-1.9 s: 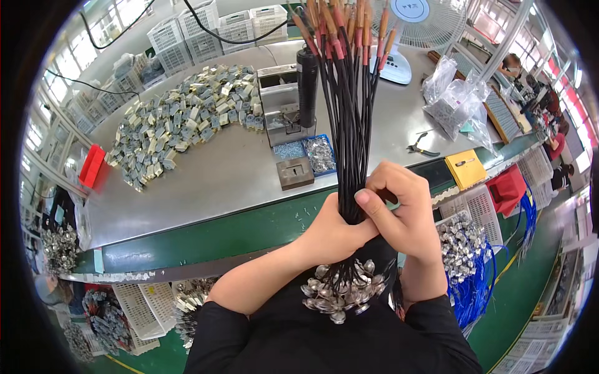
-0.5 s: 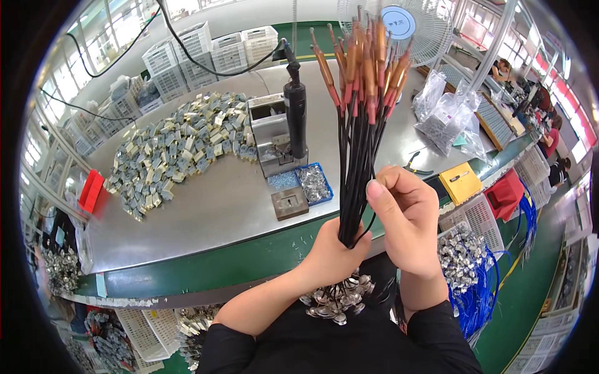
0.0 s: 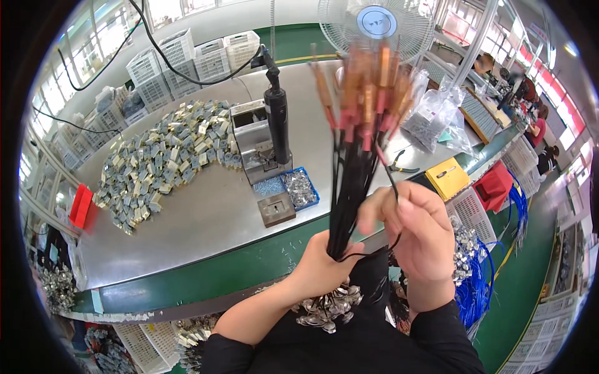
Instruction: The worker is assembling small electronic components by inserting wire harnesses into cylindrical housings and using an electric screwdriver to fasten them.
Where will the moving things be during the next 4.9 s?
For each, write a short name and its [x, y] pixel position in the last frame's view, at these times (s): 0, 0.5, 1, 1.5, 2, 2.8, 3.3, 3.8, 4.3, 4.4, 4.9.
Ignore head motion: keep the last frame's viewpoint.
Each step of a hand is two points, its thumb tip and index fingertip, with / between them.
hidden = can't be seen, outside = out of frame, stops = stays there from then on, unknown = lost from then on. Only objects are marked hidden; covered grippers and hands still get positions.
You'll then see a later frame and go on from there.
bundle of black wires with copper tips and metal caps: [352, 187] [358, 192] [369, 196] [350, 200] [423, 248] [332, 180] [293, 182] [315, 220] [365, 211] [360, 196] [326, 163]
left hand: [364, 248]/[347, 254] [369, 242]/[352, 259] [379, 255]/[364, 267] [376, 229]/[352, 249] [411, 276]/[395, 277] [362, 203]/[355, 205] [327, 217]/[320, 230] [358, 252]/[319, 260] [385, 251]/[354, 269] [379, 224]/[360, 249] [359, 190]/[360, 190]
right hand: [402, 197]/[387, 223] [411, 138]/[393, 146] [409, 143]/[363, 130] [406, 160]/[390, 175] [326, 287]/[350, 275] [311, 276]/[299, 260] [381, 200]/[364, 208] [339, 161]/[332, 197] [304, 220]/[305, 240] [352, 146]/[338, 154] [324, 217]/[326, 206]

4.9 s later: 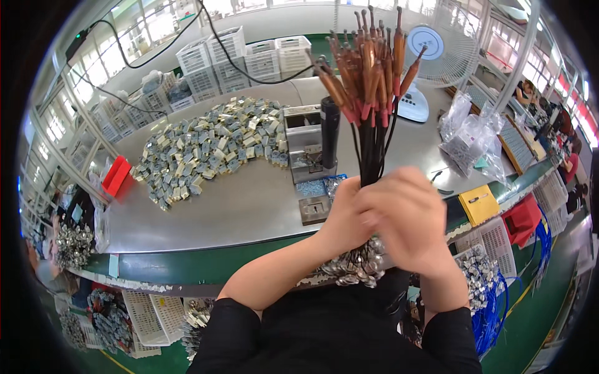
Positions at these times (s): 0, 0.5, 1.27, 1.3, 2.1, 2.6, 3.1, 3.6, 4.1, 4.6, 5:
bundle of black wires with copper tips and metal caps: [371, 170] [362, 161] [399, 173] [399, 173] [391, 202] [371, 201] [372, 206] [374, 205] [371, 212] [368, 208] [368, 208]
left hand: [396, 199]/[396, 200] [351, 154]/[372, 190] [388, 177]/[393, 209] [391, 179]/[395, 210] [413, 236]/[397, 244] [392, 223]/[385, 219] [373, 203]/[387, 214] [379, 197]/[387, 206] [373, 231]/[368, 205] [355, 250]/[354, 237] [361, 244]/[362, 232]
right hand: [364, 215]/[367, 206] [410, 163]/[389, 179] [390, 146]/[382, 172] [392, 146]/[383, 170] [397, 130]/[397, 143] [380, 186]/[387, 198] [384, 184]/[384, 195] [384, 218]/[390, 225] [378, 218]/[374, 205] [378, 220]/[372, 205] [371, 230]/[366, 213]

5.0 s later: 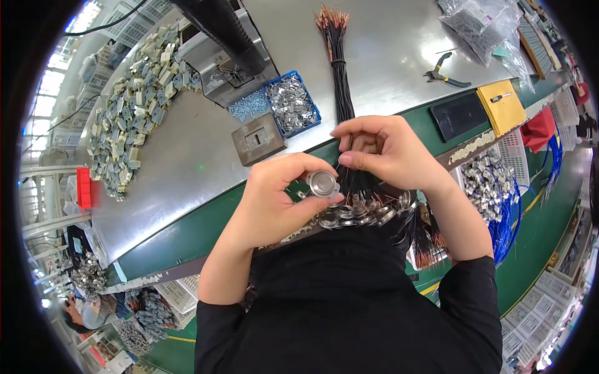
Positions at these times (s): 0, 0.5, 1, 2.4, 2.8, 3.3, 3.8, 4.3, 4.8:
bundle of black wires with copper tips and metal caps: [344, 110] [344, 110] [344, 110] [344, 110] [348, 106] [347, 99] [343, 103] [287, 145] [287, 145]
single black wire with round metal cap: [322, 183] [322, 189] [338, 191] [227, 131] [216, 145] [225, 157] [227, 157] [220, 158] [204, 150]
left hand: [330, 194]/[327, 175] [327, 199]/[333, 177] [308, 183]/[314, 167] [232, 138]/[235, 119] [223, 154]/[225, 135] [229, 169]/[232, 156] [233, 164]/[233, 154] [221, 162]/[220, 156] [202, 142]/[207, 144]
right hand: [346, 163]/[334, 133] [352, 165]/[359, 140] [348, 154]/[362, 130] [340, 65]/[355, 75] [335, 101]/[353, 106] [343, 90]/[352, 92] [342, 90]/[352, 92] [272, 144]/[257, 112] [234, 136]/[216, 131]

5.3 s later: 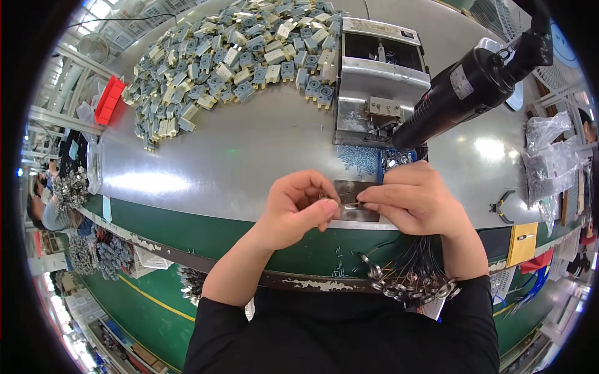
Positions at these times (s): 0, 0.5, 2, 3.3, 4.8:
single black wire with round metal cap: [329, 205] [355, 222] [337, 208] [339, 205] [381, 220]
left hand: [330, 204]/[330, 199] [351, 224]/[371, 216] [336, 208]/[335, 199] [344, 208]/[350, 199] [180, 132]/[179, 112]
right hand: [373, 207]/[363, 199] [374, 225]/[375, 214] [357, 208]/[358, 201] [364, 220]/[348, 199] [407, 184]/[400, 173]

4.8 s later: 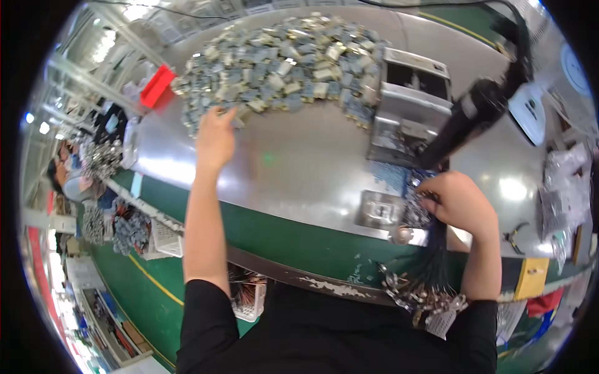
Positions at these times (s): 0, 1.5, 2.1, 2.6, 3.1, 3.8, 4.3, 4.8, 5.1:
single black wire with round metal cap: [402, 234] [402, 237] [413, 223] [404, 236] [411, 223] [413, 236] [429, 212] [393, 192] [383, 199]
gray and cream switch housing: hidden [338, 201] [365, 193] [386, 209] [380, 211] [380, 211] [385, 209] [373, 201] [373, 201]
left hand: [229, 127]/[231, 109] [331, 210]/[329, 174] [371, 208]/[380, 173] [384, 224]/[395, 206] [321, 166]/[313, 141] [282, 152]/[286, 143] [385, 222]/[389, 211] [386, 226]/[392, 197] [383, 209]/[388, 181]
right hand: [429, 203]/[424, 193] [427, 198]/[427, 195] [434, 198]/[432, 191] [430, 209]/[415, 198] [423, 213]/[410, 204] [424, 240]/[413, 231] [446, 221]/[431, 209] [412, 197]/[407, 192] [405, 205]/[402, 197]

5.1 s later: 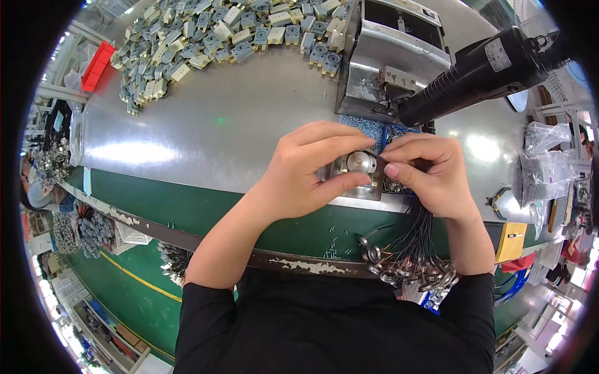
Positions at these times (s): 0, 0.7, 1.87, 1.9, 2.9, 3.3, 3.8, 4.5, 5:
single black wire with round metal cap: [360, 164] [363, 178] [364, 174] [364, 174] [364, 174] [363, 175] stops
gray and cream switch housing: [348, 170] [356, 181] [350, 177] [350, 177] [346, 177] [344, 178] [350, 175] stops
black electric screwdriver: [473, 75] [473, 75] [473, 75] [473, 75] [473, 75] [473, 75] [473, 75] [482, 88] [488, 52]
left hand: [361, 176]/[368, 142] [360, 189]/[366, 169] [360, 187]/[365, 168] [361, 187]/[366, 167] [365, 189]/[368, 168] [364, 192]/[361, 170] [365, 188]/[369, 164] [362, 190]/[370, 172] [360, 192]/[367, 173]
right hand: [388, 170]/[383, 161] [394, 180]/[384, 173] [397, 177]/[384, 169] [397, 178]/[384, 170] [387, 170]/[386, 156] [380, 172]/[377, 156] [381, 171]/[376, 148] [509, 122]/[444, 32] [563, 89]/outside

